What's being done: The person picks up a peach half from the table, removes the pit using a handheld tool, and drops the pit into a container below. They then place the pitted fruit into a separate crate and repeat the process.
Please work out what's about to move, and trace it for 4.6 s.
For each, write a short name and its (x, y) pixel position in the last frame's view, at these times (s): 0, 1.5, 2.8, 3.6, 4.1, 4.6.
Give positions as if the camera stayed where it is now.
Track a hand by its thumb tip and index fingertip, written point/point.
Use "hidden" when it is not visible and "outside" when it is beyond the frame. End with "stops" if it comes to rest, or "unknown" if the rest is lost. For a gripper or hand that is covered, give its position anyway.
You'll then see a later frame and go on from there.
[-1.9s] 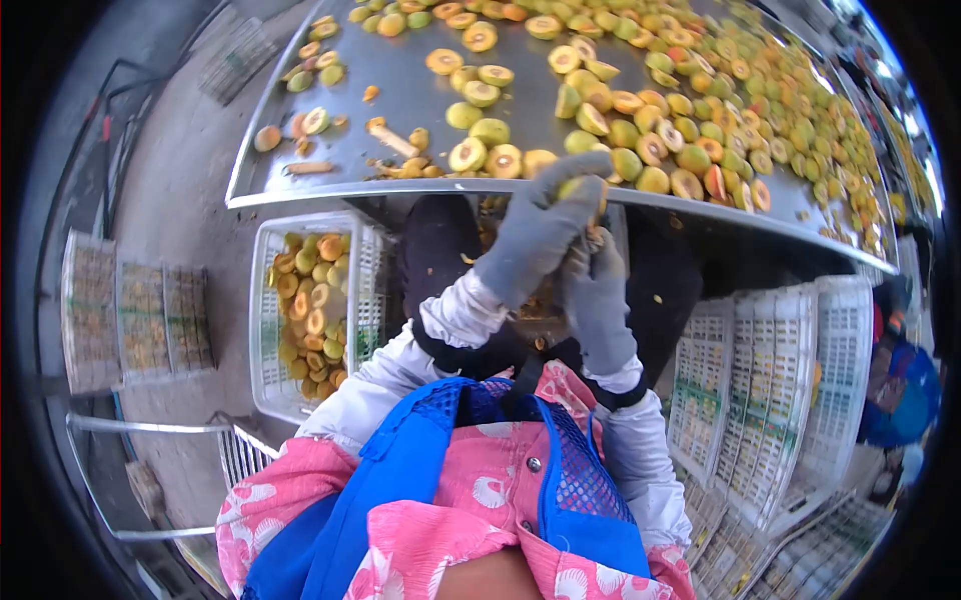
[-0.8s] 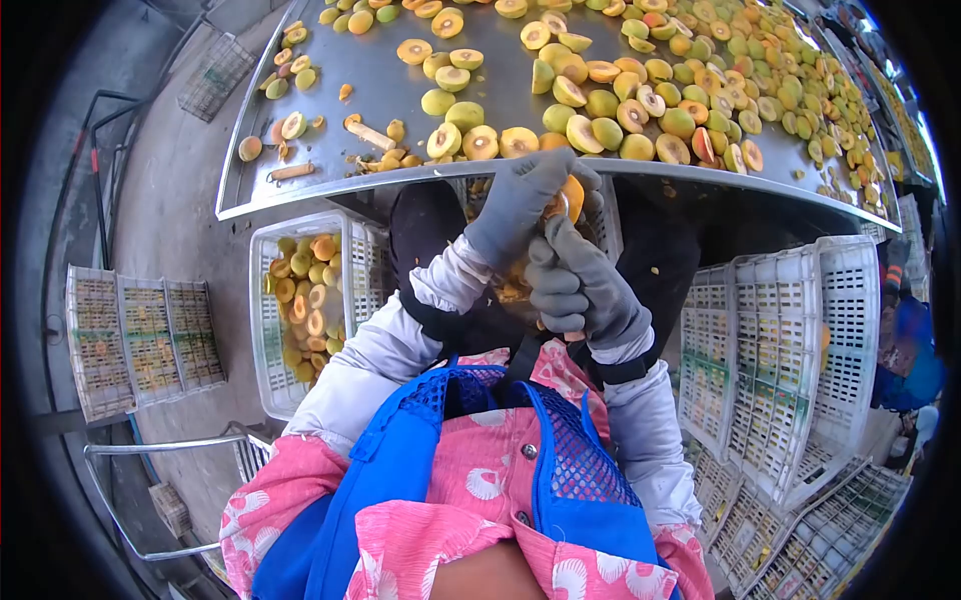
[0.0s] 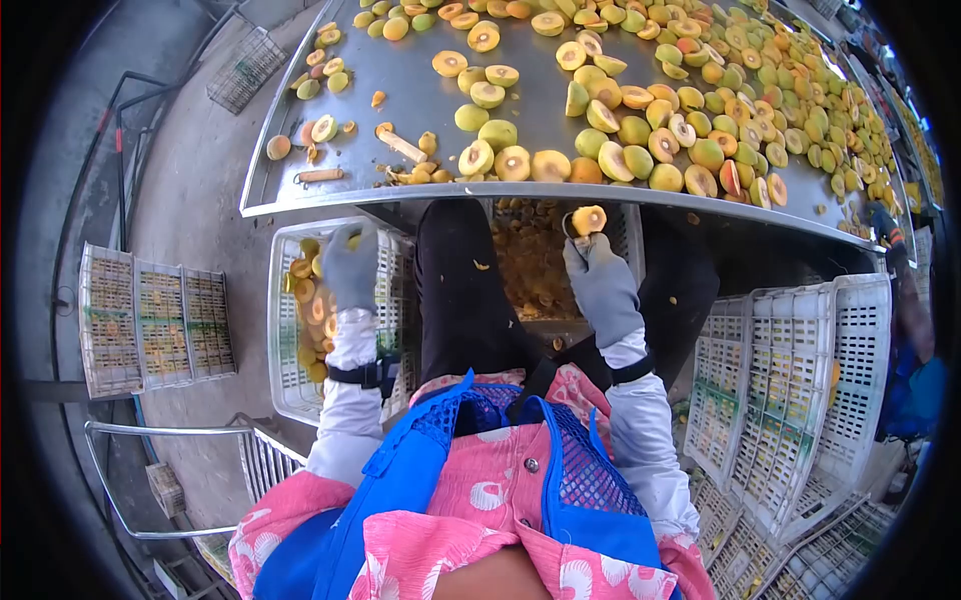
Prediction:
metal loop pitting tool: (577, 231) (575, 204) (559, 219) (569, 209) (568, 225) (563, 224)
yellow-green peach half: (497, 133) (569, 178) (569, 196) (581, 203) (583, 215) (429, 225)
left hand: (371, 219)/(370, 219) (538, 136)/(570, 143) (554, 156)/(573, 174) (570, 160)/(591, 181) (581, 177)/(593, 199) (401, 199)/(420, 201)
right hand: (566, 243)/(584, 248) (561, 217)/(559, 219) (556, 221)/(548, 265) (573, 213)/(555, 265) (572, 226)/(556, 273) (558, 237)/(547, 272)

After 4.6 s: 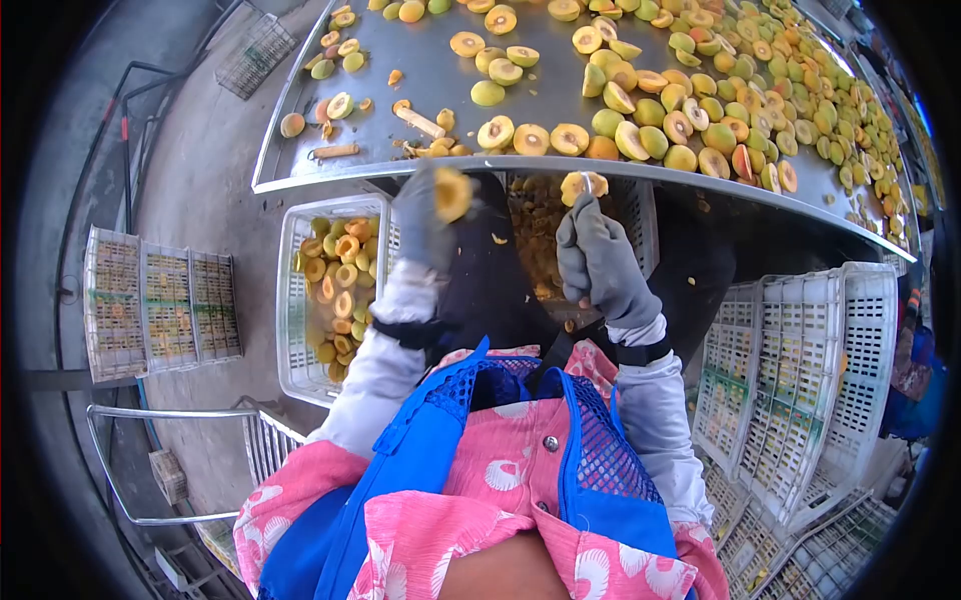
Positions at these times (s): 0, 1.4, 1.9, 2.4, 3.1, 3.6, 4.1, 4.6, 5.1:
metal loop pitting tool: (586, 192) (568, 155) (569, 172) (589, 181) (602, 174) (613, 169) (607, 172) (578, 202) (595, 205)
green peach half: (506, 70) (549, 129) (558, 144) (579, 142) (603, 145) (631, 150) (621, 163) (465, 178) hidden
left hand: (423, 167)/(441, 171) (521, 86)/(560, 105) (517, 87)/(572, 129) (575, 113)/(593, 112) (600, 109)/(611, 136) (629, 99)/(641, 130) (613, 113)/(641, 151) (444, 151)/(459, 153) (456, 71)/(451, 66)
right hand: (581, 204)/(569, 239) (557, 170)/(565, 165) (553, 184)/(557, 178) (570, 173)/(555, 193) (580, 172)/(564, 212) (604, 167)/(588, 216) (605, 179)/(582, 225) (569, 213)/(561, 252) (587, 217)/(604, 220)

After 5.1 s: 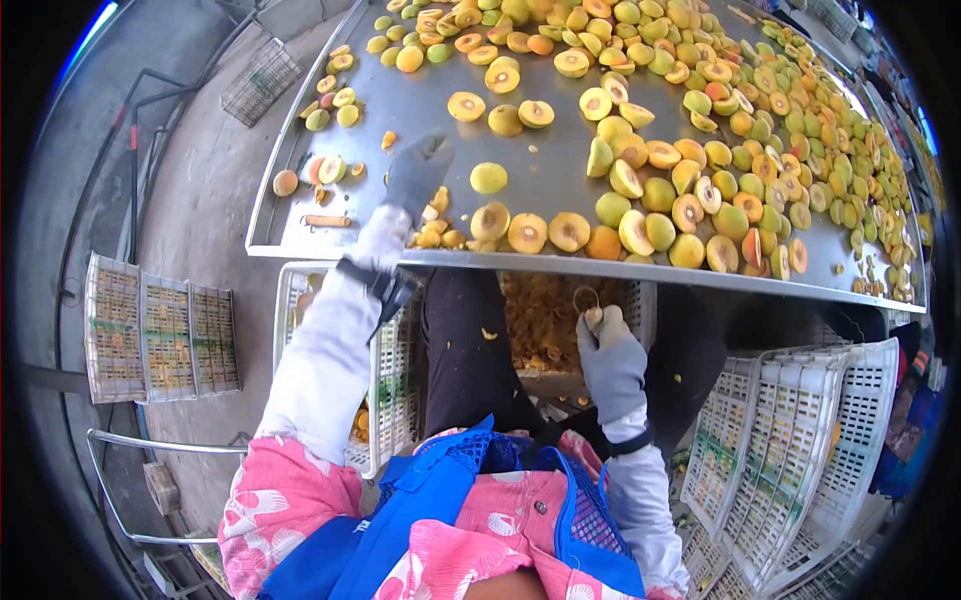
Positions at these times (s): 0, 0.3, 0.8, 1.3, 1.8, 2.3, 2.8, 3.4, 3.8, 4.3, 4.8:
metal loop pitting tool: (590, 310) (593, 326) (569, 279) (554, 326) (547, 329) (559, 339) (535, 347) (506, 348) (490, 375) (579, 291) (582, 312)
yellow peach half: (506, 120) (517, 150) (545, 237) (543, 305) (541, 321) (541, 306) (557, 320) (519, 319) (388, 316) hidden hidden
yellow-green peach half: (599, 157) (599, 157) (599, 157) (599, 157) (599, 157) (599, 157) (599, 157) (599, 157) (599, 157) (599, 157) (584, 185)
peach pit: hidden hidden hidden hidden hidden hidden hidden hidden (475, 364) (556, 283) (573, 289)
left hand: (449, 150)/(444, 140) (527, 130)/(518, 103) (526, 199)/(563, 214) (514, 272)/(548, 268) (513, 298)/(542, 289) (545, 290)/(568, 253) (566, 284)/(572, 298) (499, 280)/(531, 298) (377, 304)/(373, 298) (482, 165)/(484, 143) (587, 197)/(580, 169)
right hand: (581, 323)/(598, 326) (581, 333)/(599, 335) (553, 300)/(560, 303) (534, 343)/(535, 347) (520, 344)/(530, 343) (529, 341)/(522, 354) (533, 344)/(520, 384) (514, 355)/(496, 397) (486, 383)/(482, 422) (560, 308)/(576, 302) (580, 319)/(597, 318)

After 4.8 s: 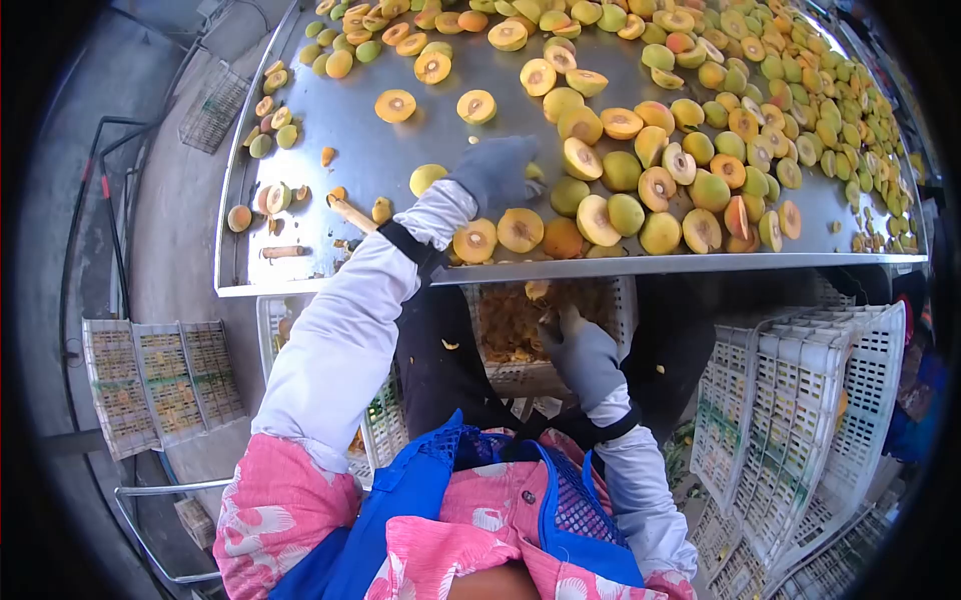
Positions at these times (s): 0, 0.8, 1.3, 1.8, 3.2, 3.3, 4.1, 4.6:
metal loop pitting tool: (548, 313) (545, 360) (532, 369) (516, 342) (486, 396) (488, 394) (497, 385) (487, 356)
yellow-green peach half: (533, 172) (526, 350) (517, 371) (487, 338) (499, 372) (500, 366) (405, 317) (299, 368)
left hand: (536, 188)/(526, 156) (485, 324)/(547, 317) (482, 348)/(520, 335) (464, 320)/(504, 313) (464, 342)/(507, 328) (471, 335)/(518, 333) (359, 302)/(398, 290) (272, 356)/(289, 347)
right hand: (546, 322)/(566, 318) (525, 385)/(531, 384) (504, 385)/(519, 379) (506, 364)/(509, 363) (481, 401)/(473, 428) (483, 406)/(479, 438) (509, 382)/(488, 424) (492, 358)/(481, 394)

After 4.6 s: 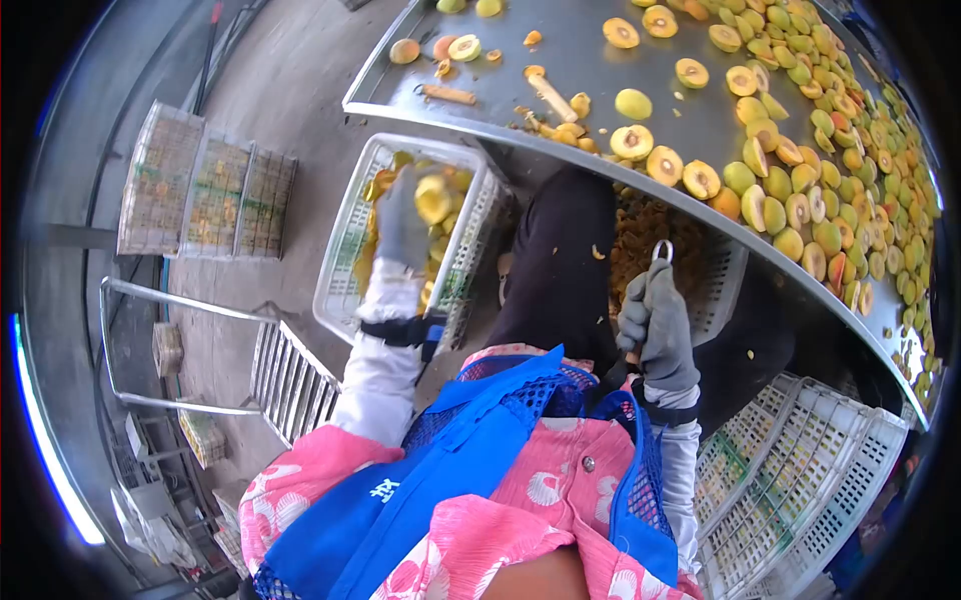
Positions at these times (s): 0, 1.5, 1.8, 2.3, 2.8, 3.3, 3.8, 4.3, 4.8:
metal loop pitting tool: (662, 258) (683, 247) (682, 252) (706, 264) (698, 275) (705, 242) (689, 226) (683, 269) (681, 291)
pale yellow peach half: (631, 142) (685, 224) (695, 231) (716, 246) (524, 202) hidden hidden hidden hidden
orange-fleshed peach half: (664, 165) (664, 165) (664, 165) (664, 165) (664, 165) (676, 162) (689, 199) (686, 248) (704, 275)
peach pit: hidden hidden hidden hidden (696, 263) (706, 233) hidden hidden hidden
left hand: (414, 170)/(434, 171) (679, 177)/(710, 182) (682, 180)/(711, 188) (715, 202)/(731, 213) (520, 171)/(537, 171) (674, 170)/(665, 139) (697, 198)/(704, 172) (681, 195)/(712, 210) (702, 229)/(729, 222)
right hand: (666, 261)/(638, 292) (658, 260)/(653, 265) (667, 263)/(667, 263) (697, 268)/(666, 315) (707, 278)/(674, 305) (706, 242)/(679, 271) (679, 235)/(662, 255) (669, 281)/(656, 301) (662, 288)/(648, 299)

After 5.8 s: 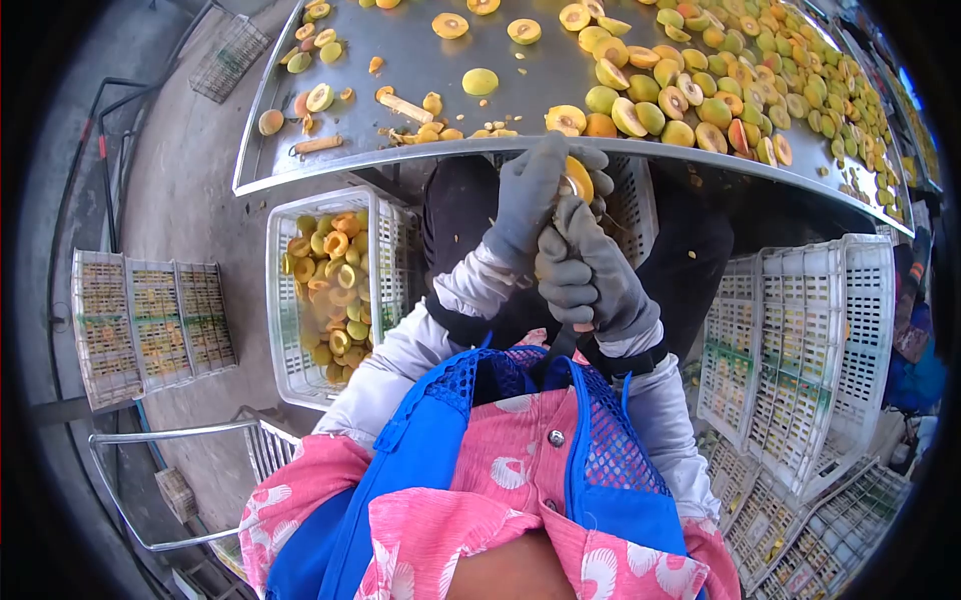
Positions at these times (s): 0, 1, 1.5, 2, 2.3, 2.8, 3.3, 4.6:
metal loop pitting tool: (571, 190) (551, 144) (545, 155) (538, 179) (536, 186) (574, 169) (595, 111) (574, 152)
yellow-green peach half: (480, 81) (516, 94) (534, 126) (548, 152) (540, 161) hidden hidden hidden
yellow peach half: (524, 30) (524, 30) (524, 30) (524, 30) (524, 30) (524, 30) (560, 57) (568, 113)
left hand: (549, 130)/(589, 158) (513, 84)/(512, 81) (504, 102)/(526, 110) (527, 111)/(566, 131) (521, 117)/(565, 143) (454, 68)/(448, 55) (560, 55)/(557, 53) (553, 56)/(584, 85)
right hand: (580, 196)/(559, 255) (541, 160)/(540, 175) (527, 168)/(532, 176) (537, 181)/(530, 214) (558, 176)/(536, 232) (581, 176)/(566, 208) (588, 119)/(580, 137) (548, 155)/(552, 155)

